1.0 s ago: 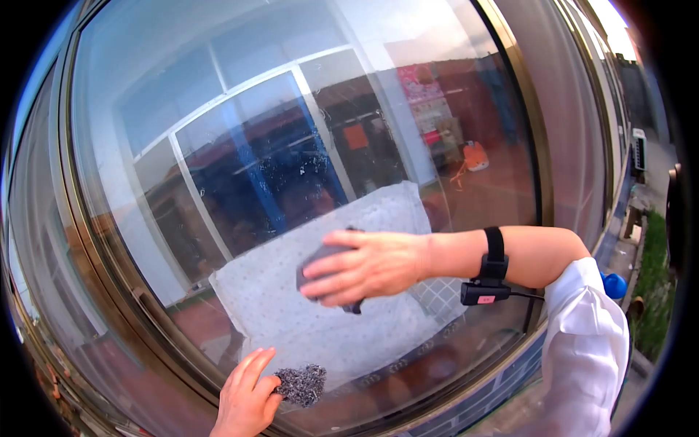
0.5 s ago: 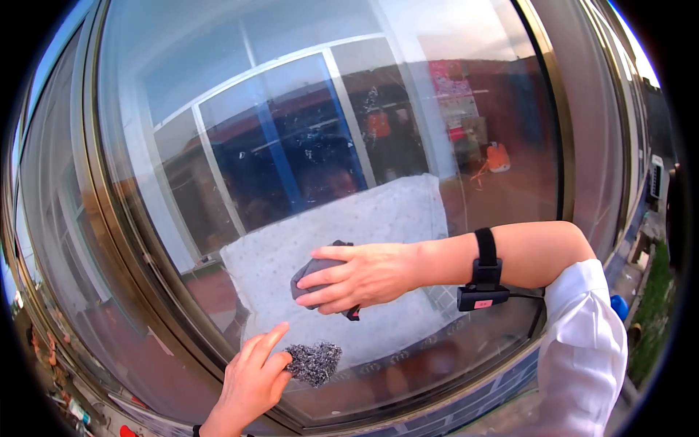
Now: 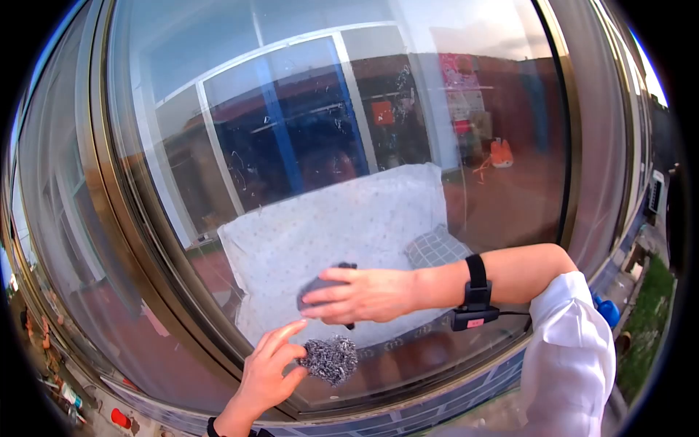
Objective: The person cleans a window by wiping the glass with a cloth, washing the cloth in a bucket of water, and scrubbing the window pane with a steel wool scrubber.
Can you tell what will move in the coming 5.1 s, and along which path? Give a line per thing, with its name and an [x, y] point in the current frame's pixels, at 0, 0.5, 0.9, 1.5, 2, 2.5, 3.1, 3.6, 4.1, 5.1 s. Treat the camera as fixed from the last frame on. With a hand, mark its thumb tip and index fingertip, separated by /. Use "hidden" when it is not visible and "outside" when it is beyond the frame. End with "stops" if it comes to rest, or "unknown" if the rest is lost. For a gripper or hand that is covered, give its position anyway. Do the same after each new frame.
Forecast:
gray cloth with black trim: [327, 293] [408, 349] [420, 314] [335, 325] [341, 334] [446, 326] [402, 347] [321, 369] [324, 378] [344, 376]
steel wool scrubber: [329, 359] [424, 364] [453, 316] [451, 211] [469, 131] [390, 262] [398, 302] [478, 73] [483, 124] [482, 124]
left hand: [307, 370]/[304, 357] [412, 371]/[420, 354] [443, 339]/[436, 331] [349, 352]/[340, 340] [347, 366]/[343, 354] [439, 328]/[428, 299] [375, 355]/[378, 331] [306, 387]/[291, 357] [312, 390]/[302, 361] [333, 387]/[325, 356]
right hand: [352, 314]/[328, 313] [429, 370]/[427, 344] [449, 338]/[451, 289] [464, 186]/[448, 182] [473, 139]/[458, 124] [387, 267]/[382, 239] [414, 307]/[401, 310] [488, 97]/[471, 81] [491, 127]/[478, 117] [492, 125]/[480, 114]

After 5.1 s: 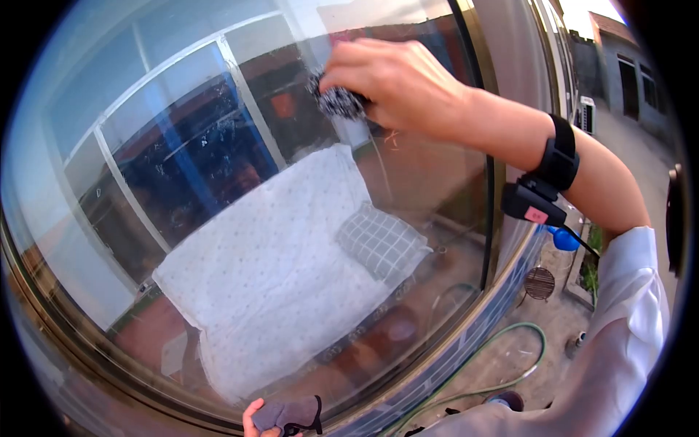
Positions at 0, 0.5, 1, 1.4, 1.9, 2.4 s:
gray cloth with black trim: [287, 416] [286, 410] [281, 413] [303, 396] [361, 353] [293, 406]
steel wool scrubber: [337, 97] [320, 67] [317, 88] [346, 162] [290, 343] [335, 41]
left hand: [279, 431]/[261, 400] [277, 431]/[258, 399] [273, 428]/[253, 397] [293, 410]/[278, 376] [338, 346]/[346, 324] [285, 431]/[263, 400]
right hand: [353, 94]/[331, 85] [341, 66]/[320, 57] [342, 82]/[321, 75] [353, 165]/[344, 153] [307, 334]/[279, 327] [339, 76]/[311, 46]

